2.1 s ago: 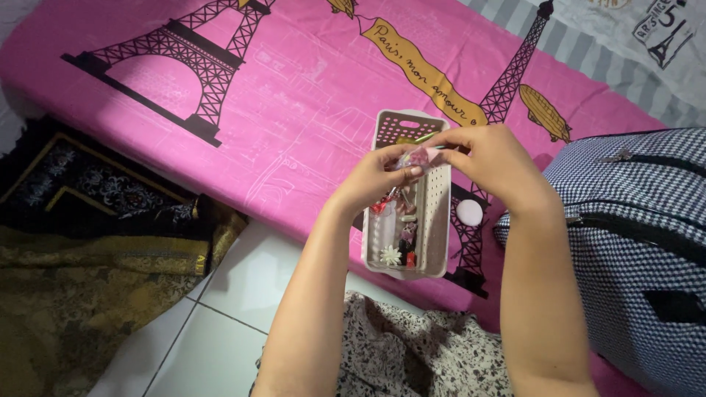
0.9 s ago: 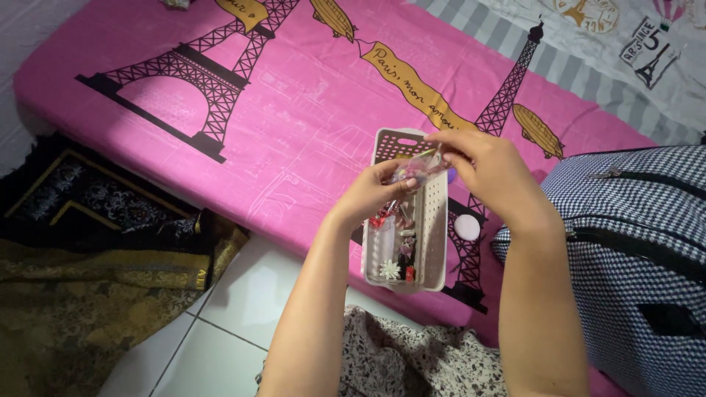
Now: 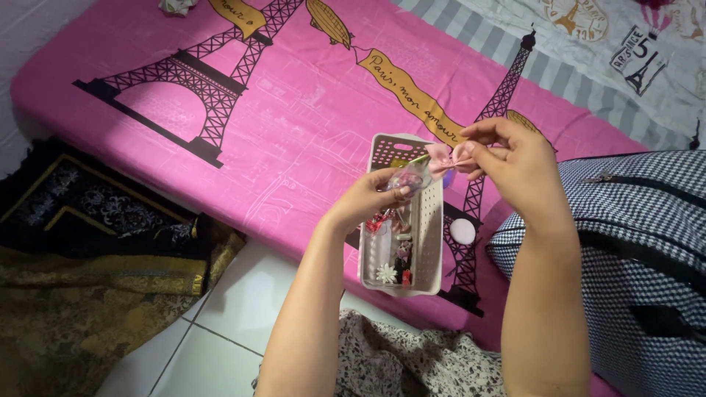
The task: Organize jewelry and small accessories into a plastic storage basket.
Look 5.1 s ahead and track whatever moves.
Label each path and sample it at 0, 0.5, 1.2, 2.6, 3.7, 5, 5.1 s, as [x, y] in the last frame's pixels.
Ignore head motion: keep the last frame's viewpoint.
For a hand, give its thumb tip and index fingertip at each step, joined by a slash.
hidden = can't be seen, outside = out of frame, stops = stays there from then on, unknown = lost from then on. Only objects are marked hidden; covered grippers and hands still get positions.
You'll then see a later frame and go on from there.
small clear plastic bag of hair ties: [410, 178] [405, 172] [380, 143] [405, 171] [410, 178] stops
pink satin bow: [450, 160] [448, 167] [415, 157] [386, 231] stops
left hand: [409, 190]/[415, 175] [405, 182]/[406, 162] [403, 168]/[393, 138] [404, 191]/[412, 166] [410, 191]/[406, 171] stops
right hand: [471, 146]/[466, 133] [466, 150]/[459, 139] [421, 169]/[422, 155] [438, 166]/[436, 156] [398, 210]/[391, 196] [397, 246]/[396, 241] [395, 246]/[392, 245]

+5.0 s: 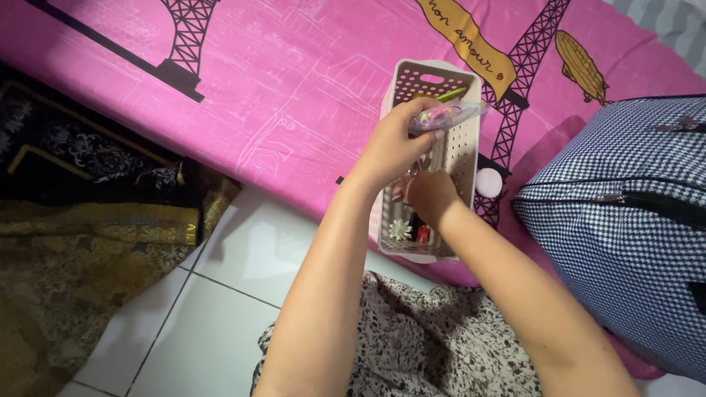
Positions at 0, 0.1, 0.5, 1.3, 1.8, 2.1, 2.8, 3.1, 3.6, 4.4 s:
small clear plastic bag of hair ties: [445, 116] [445, 116] [444, 117] [452, 131] [449, 135] [451, 136] [438, 115] [447, 129] [455, 133] [459, 136]
left hand: [439, 136]/[441, 108] [438, 137]/[440, 108] [438, 137]/[440, 109] [446, 151]/[449, 124] [437, 156]/[452, 133] [447, 160]/[453, 133] [441, 147]/[448, 115] [443, 146]/[446, 118] [447, 155]/[458, 130] [453, 153]/[458, 132]
right hand: [414, 193]/[412, 187] [411, 193]/[407, 191] [420, 196]/[411, 193] [496, 120]/[487, 101] [488, 127]/[482, 108] [489, 132]/[483, 112] [496, 134]/[508, 123] [425, 221]/[414, 209] [422, 180]/[411, 168] [403, 195]/[392, 183]

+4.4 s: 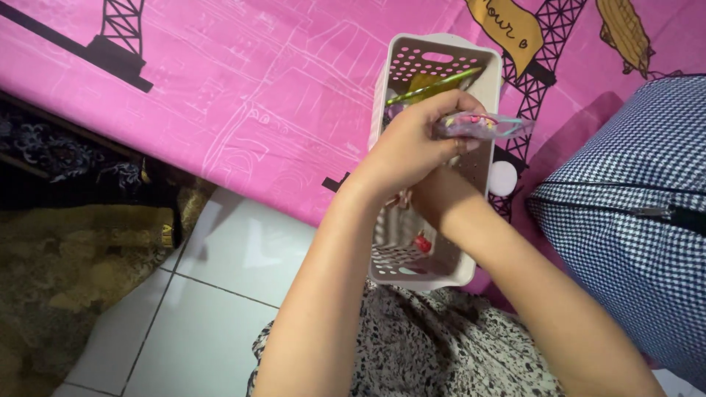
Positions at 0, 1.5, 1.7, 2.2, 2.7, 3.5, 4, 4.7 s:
small clear plastic bag of hair ties: [480, 126] [477, 124] [477, 124] [462, 122] [464, 117] [449, 119] [430, 121] [453, 133]
left hand: [472, 149]/[477, 120] [476, 146]/[482, 117] [476, 146]/[480, 119] [460, 145]/[468, 115] [463, 141]/[468, 112] [444, 144]/[449, 113] [423, 145]/[439, 108] [435, 154]/[446, 118]
right hand: [409, 188]/[396, 173] [406, 202]/[407, 202] [411, 224]/[411, 217] [413, 229]/[411, 223] [411, 222]/[408, 218] [406, 191]/[406, 188] [442, 200]/[440, 186] [495, 159]/[494, 131]

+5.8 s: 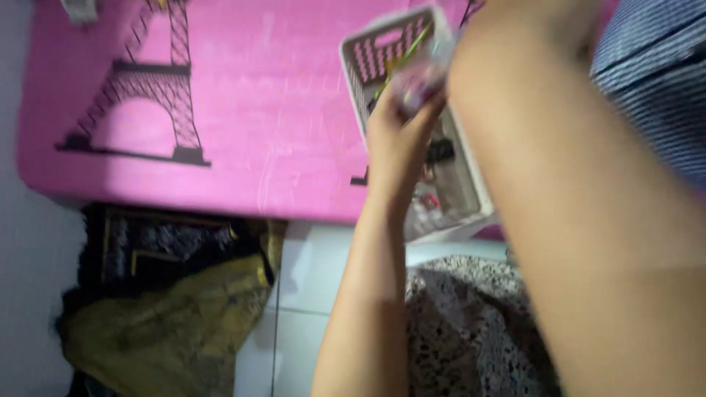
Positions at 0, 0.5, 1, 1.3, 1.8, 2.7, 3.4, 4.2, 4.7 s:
small clear plastic bag of hair ties: [417, 83] [385, 76] [349, 69] [319, 84] [321, 81] [329, 84] [327, 85] [325, 77] [331, 72]
red bow hair accessory: hidden [328, 108] [328, 108] [328, 108] [328, 108] [361, 61] [355, 55] [361, 18] [345, 27]
left hand: [441, 96]/[425, 76] [398, 11]/[393, 21] [374, 77]/[356, 56] [339, 92]/[322, 69] [346, 96]/[328, 72] [346, 98]/[328, 76] [344, 99]/[327, 78] [343, 97]/[322, 73] [341, 81]/[339, 64]
right hand: [483, 102]/[500, 97] [458, 99]/[469, 95] [429, 45]/[431, 40] [368, 115]/[367, 112] [370, 119]/[372, 120] [383, 84]/[383, 74] [384, 80]/[370, 73] [373, 20]/[360, 6] [368, 28]/[358, 29]

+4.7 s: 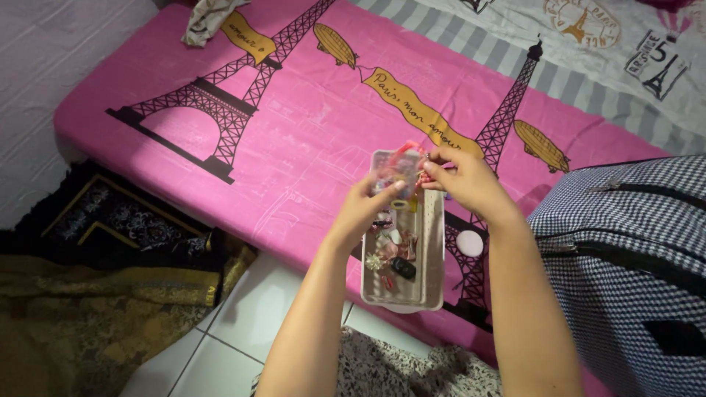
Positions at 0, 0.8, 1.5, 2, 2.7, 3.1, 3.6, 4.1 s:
pink satin bow: [397, 247] [397, 247] [397, 247] [397, 247] [397, 247] [414, 218] [401, 229] [401, 229]
dark maroon hair accessory: [382, 223] [382, 223] [382, 223] [391, 212] [410, 207] [421, 204] [426, 206] [425, 213]
right hand: [425, 166]/[419, 163] [416, 172]/[416, 173] [391, 209]/[382, 201] [394, 206]/[390, 207] [404, 236]/[404, 236] [417, 198]/[416, 203] [422, 208]/[418, 208] [422, 213]/[415, 216]

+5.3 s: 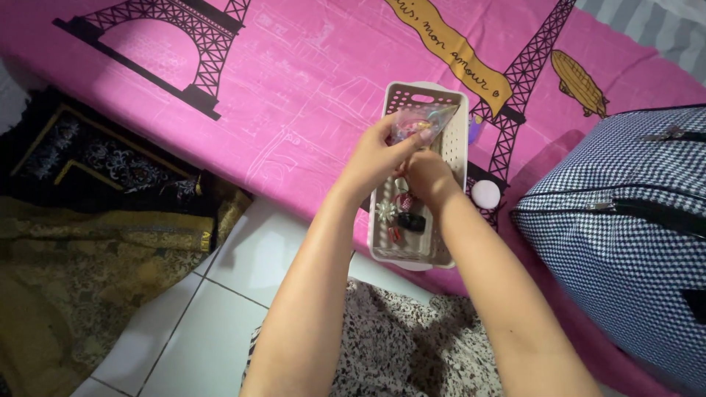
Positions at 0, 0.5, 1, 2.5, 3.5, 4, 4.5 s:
small clear plastic bag of hair ties: [421, 124] [419, 125] [418, 125] [416, 126] [423, 130] [421, 132] [423, 137]
left hand: [426, 135]/[424, 120] [426, 135]/[422, 121] [425, 134]/[421, 120] [423, 135]/[420, 122] [428, 142]/[426, 128] [431, 151]/[423, 130] [434, 154]/[426, 138]
right hand: [407, 166]/[399, 162] [394, 184]/[384, 171] [404, 200]/[397, 196] [409, 137]/[400, 135] [458, 112]/[454, 103] [444, 111]/[444, 98] [442, 126]/[435, 116]

